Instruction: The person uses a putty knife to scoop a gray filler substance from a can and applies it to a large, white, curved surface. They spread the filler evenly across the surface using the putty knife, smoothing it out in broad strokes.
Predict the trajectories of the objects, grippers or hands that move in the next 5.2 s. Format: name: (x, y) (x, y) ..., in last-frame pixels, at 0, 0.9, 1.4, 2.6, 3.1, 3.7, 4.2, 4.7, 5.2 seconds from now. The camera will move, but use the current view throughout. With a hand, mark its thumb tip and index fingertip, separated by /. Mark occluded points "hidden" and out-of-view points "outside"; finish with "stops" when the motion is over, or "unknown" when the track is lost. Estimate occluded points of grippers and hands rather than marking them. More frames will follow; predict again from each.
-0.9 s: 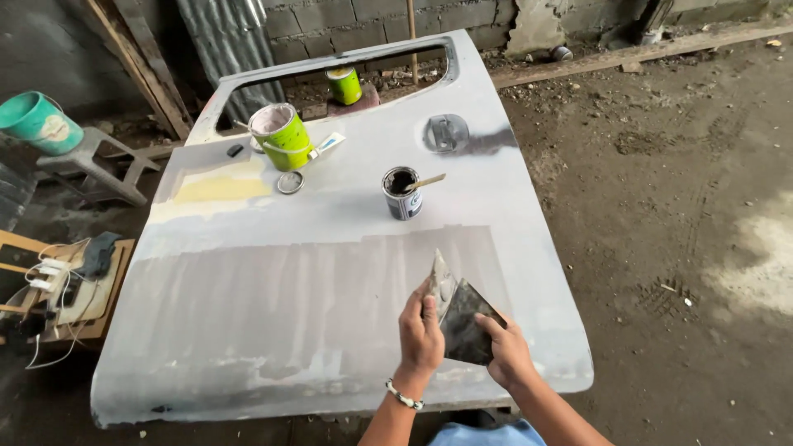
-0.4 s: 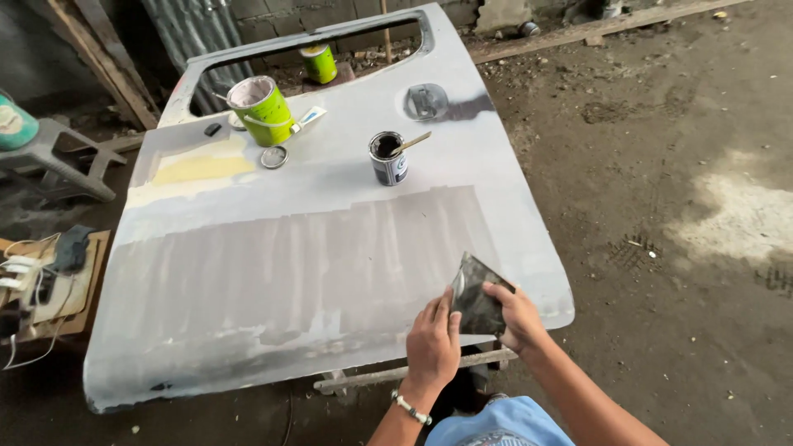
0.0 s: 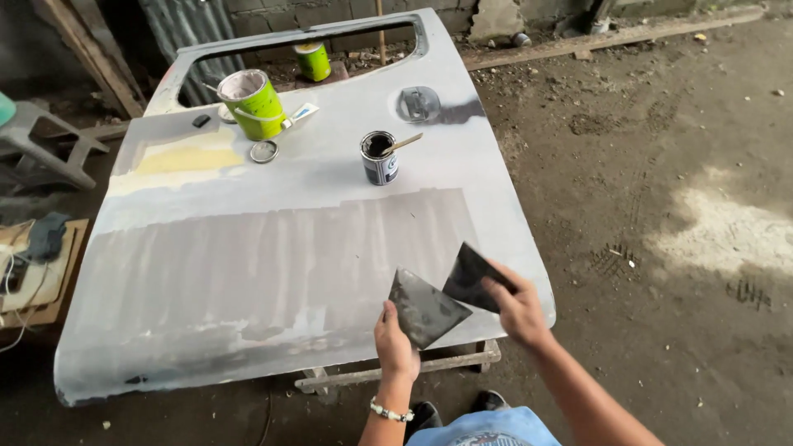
gray metal putty blade: (425, 310) (507, 262) (474, 255) (451, 237) (448, 256) (451, 278) (453, 288) (453, 293) (458, 268)
dark metal putty blade: (475, 279) (517, 289) (509, 195) (474, 187) (483, 217) (502, 267) (509, 302) (517, 333) (507, 203)
left hand: (387, 302)/(408, 295) (507, 272)/(504, 250) (463, 247)/(460, 246) (446, 240)/(423, 226) (443, 259)/(428, 242) (445, 281)/(431, 262) (446, 291)/(433, 272) (444, 296)/(431, 277) (450, 269)/(440, 250)
right hand: (488, 283)/(481, 264) (518, 282)/(509, 274) (514, 194)/(508, 187) (482, 191)/(471, 187) (492, 222)/(478, 217) (509, 277)/(493, 267) (516, 313)/(502, 297) (526, 342)/(509, 321) (517, 204)/(502, 200)

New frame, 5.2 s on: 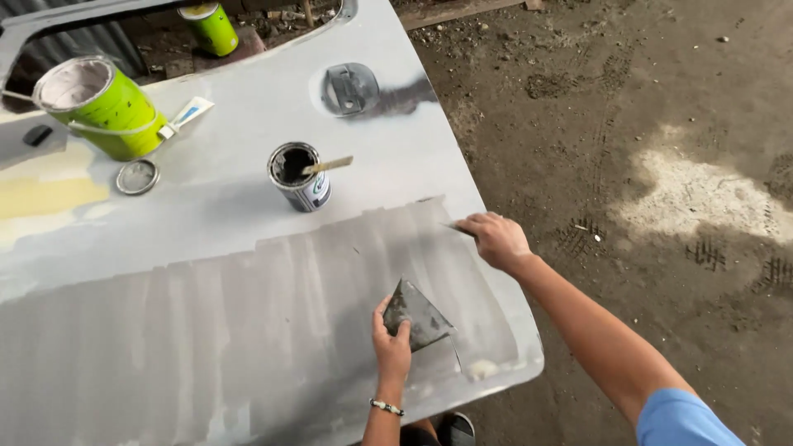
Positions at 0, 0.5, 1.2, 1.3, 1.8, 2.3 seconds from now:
gray metal putty blade: (415, 316) (412, 278) (407, 281) (407, 280) (414, 281) (424, 299)
dark metal putty blade: (466, 228) (446, 188) (452, 186) (451, 183) (451, 189) (470, 242)
left hand: (406, 318)/(391, 295) (402, 282)/(387, 260) (399, 284)/(383, 262) (399, 284)/(383, 262) (405, 286)/(388, 264) (414, 303)/(398, 277)
right hand: (478, 229)/(459, 223) (460, 188)/(443, 182) (463, 188)/(446, 189) (466, 183)/(450, 182) (469, 198)/(451, 193) (481, 251)/(463, 244)

